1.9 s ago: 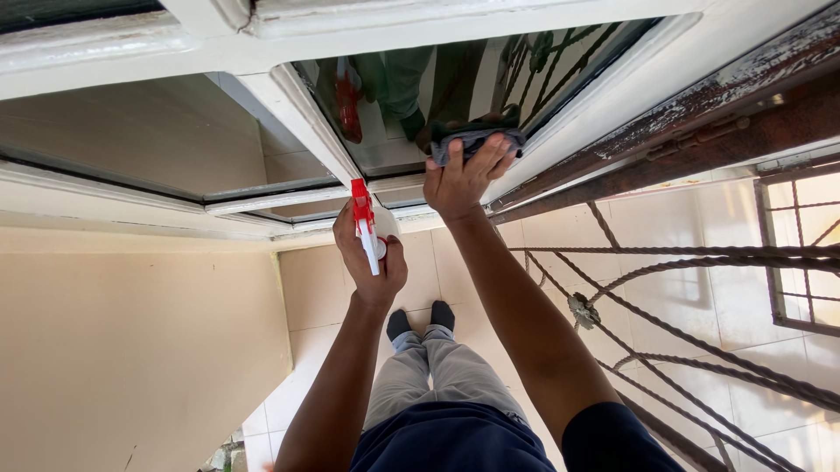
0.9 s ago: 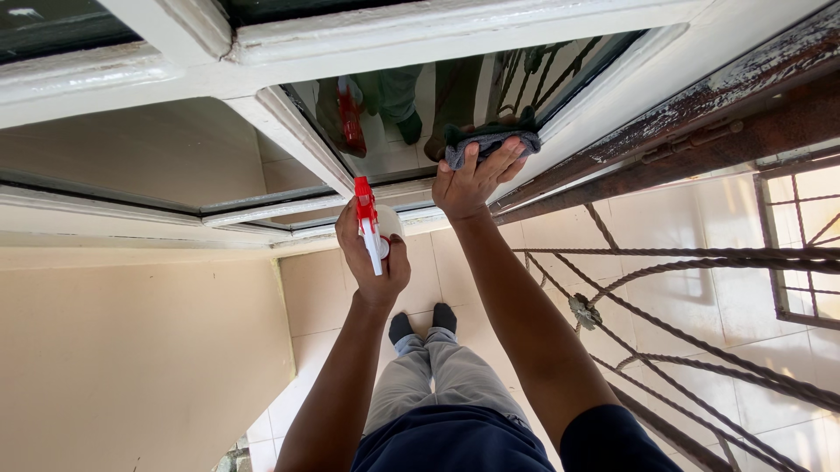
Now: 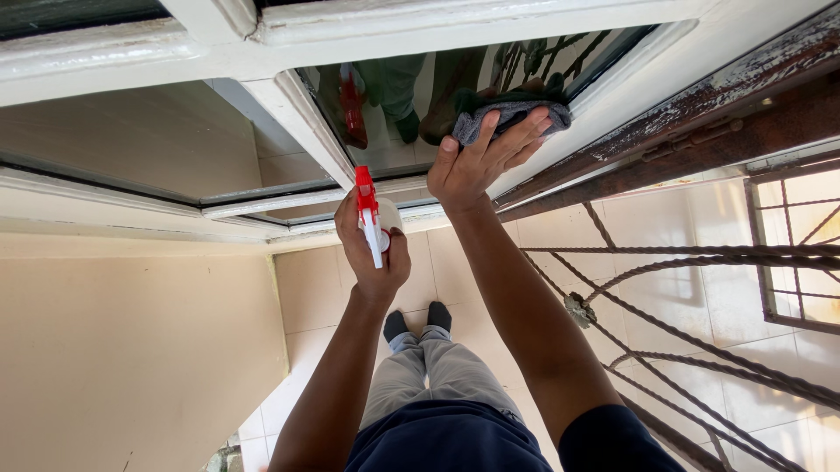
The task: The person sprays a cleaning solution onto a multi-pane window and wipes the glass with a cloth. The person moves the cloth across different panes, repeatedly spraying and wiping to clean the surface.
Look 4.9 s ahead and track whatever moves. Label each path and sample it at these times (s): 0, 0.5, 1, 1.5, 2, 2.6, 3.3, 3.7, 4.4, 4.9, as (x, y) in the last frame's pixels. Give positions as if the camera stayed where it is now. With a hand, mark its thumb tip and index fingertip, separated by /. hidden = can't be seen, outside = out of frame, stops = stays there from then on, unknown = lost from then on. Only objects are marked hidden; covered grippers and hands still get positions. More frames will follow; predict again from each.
white spray bottle with red nozzle: (377, 227) (378, 229) (373, 232) (371, 234) (368, 234) (357, 235) (350, 234) (343, 234) (333, 242) (329, 239)
gray cleaning cloth: (512, 121) (474, 143) (475, 119) (445, 149) (446, 137) (435, 147) (433, 121) (413, 142) (403, 137) (404, 138)
left hand: (386, 232)/(353, 192) (390, 237)/(357, 197) (385, 240)/(351, 201) (384, 243)/(349, 203) (380, 245)/(347, 204) (370, 245)/(332, 204) (364, 244)/(325, 205) (358, 243)/(318, 203) (347, 248)/(307, 212) (345, 247)/(301, 210)
right hand: (457, 140)/(498, 113) (431, 158)/(457, 138) (422, 140)/(455, 109) (406, 162)/(425, 145) (403, 155)/(427, 130) (397, 159)/(416, 141) (392, 148)/(411, 111) (384, 157)/(391, 134) (364, 170)/(380, 129) (363, 171)/(381, 131)

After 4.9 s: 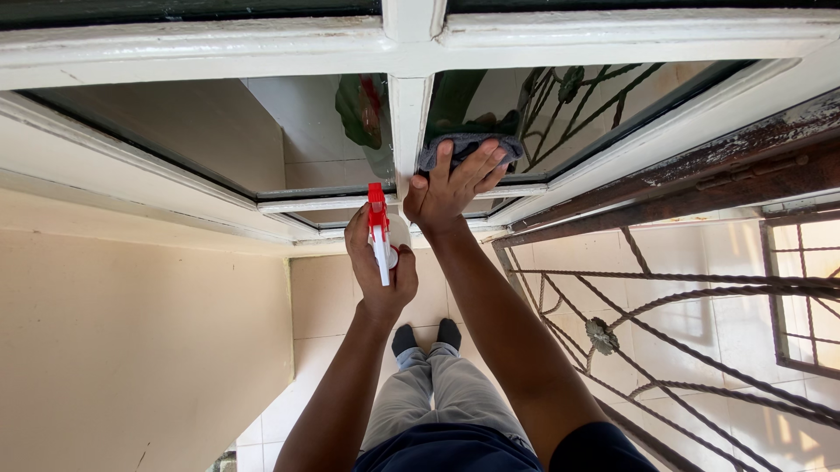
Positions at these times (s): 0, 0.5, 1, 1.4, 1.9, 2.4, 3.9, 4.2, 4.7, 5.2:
white spray bottle with red nozzle: (385, 240) (385, 244) (389, 244) (385, 243) (392, 244) (413, 239) (449, 235) (449, 239) (450, 237) (434, 240)
gray cleaning cloth: (470, 149) (458, 172) (477, 136) (455, 171) (465, 161) (498, 148) (551, 159) (538, 170) (571, 145) (538, 166)
left hand: (397, 250)/(364, 210) (395, 253)/(364, 215) (401, 252)/(370, 213) (397, 254)/(367, 216) (404, 253)/(373, 215) (424, 250)/(394, 211) (456, 247)/(433, 202) (455, 251)/(435, 209) (458, 250)/(436, 206) (443, 250)/(418, 212)
right hand: (424, 178)/(450, 140) (419, 195)/(438, 165) (425, 175)/(454, 125) (416, 193)/(437, 163) (425, 184)/(448, 152) (452, 170)/(478, 139) (504, 182)/(538, 153) (494, 193)/(525, 164) (512, 174)/(555, 136) (495, 189)/(522, 160)

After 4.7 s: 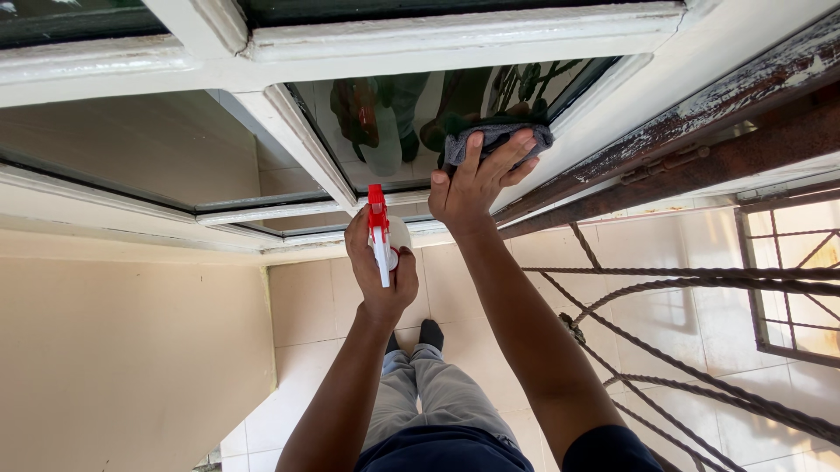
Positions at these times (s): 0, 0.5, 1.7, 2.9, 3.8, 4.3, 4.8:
white spray bottle with red nozzle: (386, 240) (372, 243) (315, 252) (318, 257) (373, 257) (379, 253) (379, 249)
gray cleaning cloth: (497, 143) (476, 164) (398, 173) (399, 178) (476, 170) (490, 156) (493, 147)
left hand: (397, 252)/(366, 210) (384, 253)/(350, 216) (329, 262)/(291, 225) (330, 266)/(295, 229) (382, 267)/(353, 227) (389, 263)/(359, 223) (389, 258)/(361, 221)
right hand: (445, 174)/(480, 135) (437, 189)/(458, 159) (356, 202)/(382, 168) (362, 209)/(376, 174) (433, 199)/(461, 167) (437, 182)/(477, 147) (439, 176)/(479, 140)

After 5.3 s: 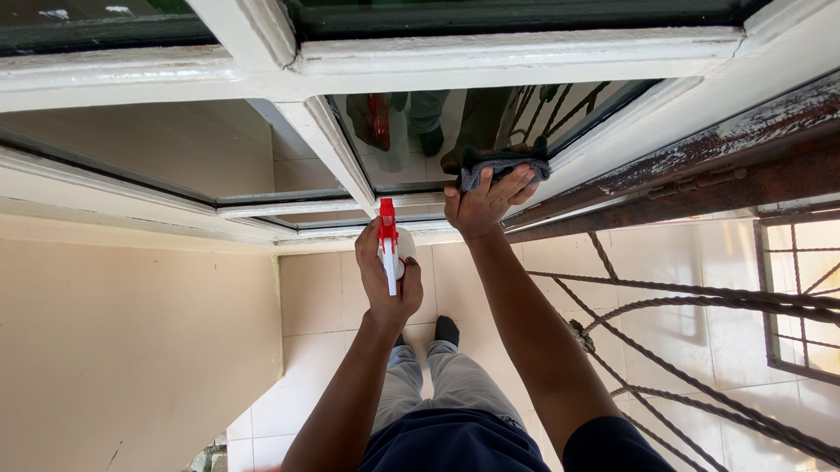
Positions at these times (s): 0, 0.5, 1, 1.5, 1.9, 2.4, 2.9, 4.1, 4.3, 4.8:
white spray bottle with red nozzle: (394, 252) (388, 253) (365, 256) (344, 259) (337, 262) (352, 264) (371, 266) (418, 261) (426, 258) (446, 255)
gray cleaning cloth: (504, 172) (508, 165) (487, 153) (422, 158) (412, 170) (411, 180) (454, 181) (553, 148) (570, 127) (608, 94)
left hand: (402, 262)/(377, 224) (397, 264)/(370, 224) (376, 265)/(344, 229) (357, 267)/(324, 231) (350, 270)/(318, 234) (363, 273)/(332, 237) (382, 273)/(352, 237) (426, 272)/(401, 230) (433, 268)/(408, 224) (452, 266)/(431, 214)
right hand: (454, 192)/(492, 167) (451, 188)/(498, 158) (428, 180)/(480, 146) (365, 195)/(401, 151) (357, 204)/(391, 164) (372, 204)/(387, 177) (414, 200)/(435, 175) (485, 173)/(542, 136) (495, 158)/(556, 113) (515, 128)/(597, 62)

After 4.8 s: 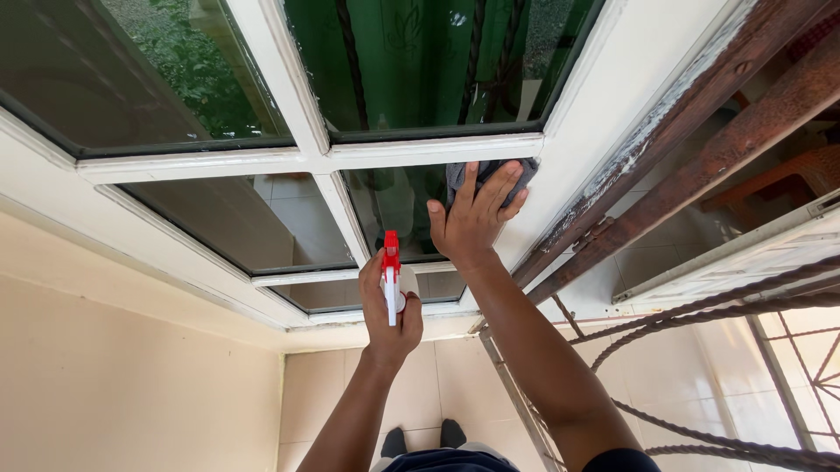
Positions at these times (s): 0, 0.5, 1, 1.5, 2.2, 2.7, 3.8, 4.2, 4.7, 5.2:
white spray bottle with red nozzle: (396, 283) (408, 277) (392, 281) (329, 284) (291, 287) (289, 290) (357, 292) (370, 296) (369, 299) (359, 301)
gray cleaning cloth: (490, 178) (490, 176) (473, 180) (412, 186) (373, 190) (381, 207) (448, 216) (468, 219) (461, 236) (459, 239)
left hand: (403, 295)/(382, 253) (414, 291)/(392, 244) (401, 296)/(374, 249) (342, 298)/(314, 251) (303, 302)/(279, 252) (301, 306)/(276, 258) (365, 305)/(346, 261) (378, 309)/(359, 268) (377, 312)/(358, 272) (367, 314)/(349, 275)
right hand: (438, 201)/(479, 161) (434, 198)/(474, 163) (416, 205)/(455, 166) (357, 217)/(393, 173) (317, 226)/(357, 179) (333, 239)/(366, 201) (408, 239)/(433, 210) (428, 241)/(456, 213) (425, 255)/(449, 233) (420, 252)/(448, 236)

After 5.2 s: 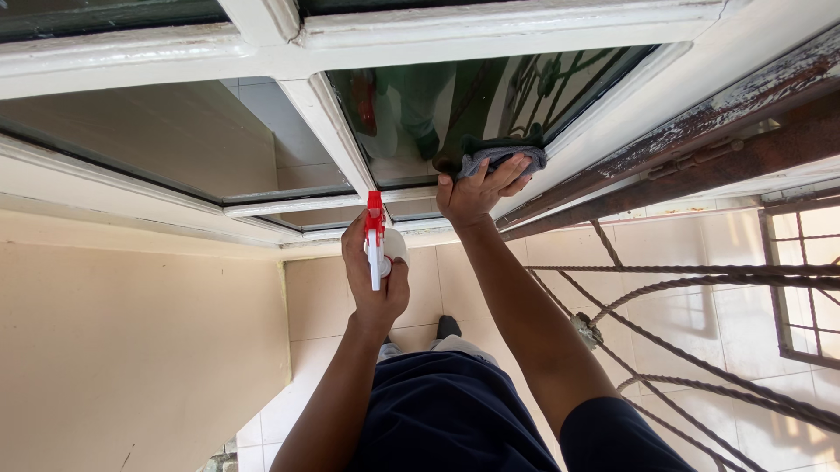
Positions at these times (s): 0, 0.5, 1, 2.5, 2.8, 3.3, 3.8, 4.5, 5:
white spray bottle with red nozzle: (381, 246) (362, 249) (338, 256) (327, 249) (349, 240) (384, 230) (408, 223) (405, 218) (401, 222)
gray cleaning cloth: (501, 161) (461, 165) (417, 171) (416, 82) (435, 75) (534, 71) (581, 77) (551, 108) (525, 130)
left hand: (390, 261)/(366, 215) (374, 262)/(347, 215) (351, 268)/(318, 223) (344, 264)/(302, 203) (365, 257)/(328, 195) (397, 250)/(369, 183) (417, 243)/(396, 177) (416, 236)/(392, 174) (410, 239)/(388, 180)
right hand: (448, 178)/(490, 157) (409, 185)/(448, 160) (367, 204)/(399, 169) (328, 141)/(390, 59) (356, 134)/(402, 58) (445, 124)/(510, 47) (486, 125)/(563, 57) (469, 145)/(534, 97) (457, 157)/(510, 125)

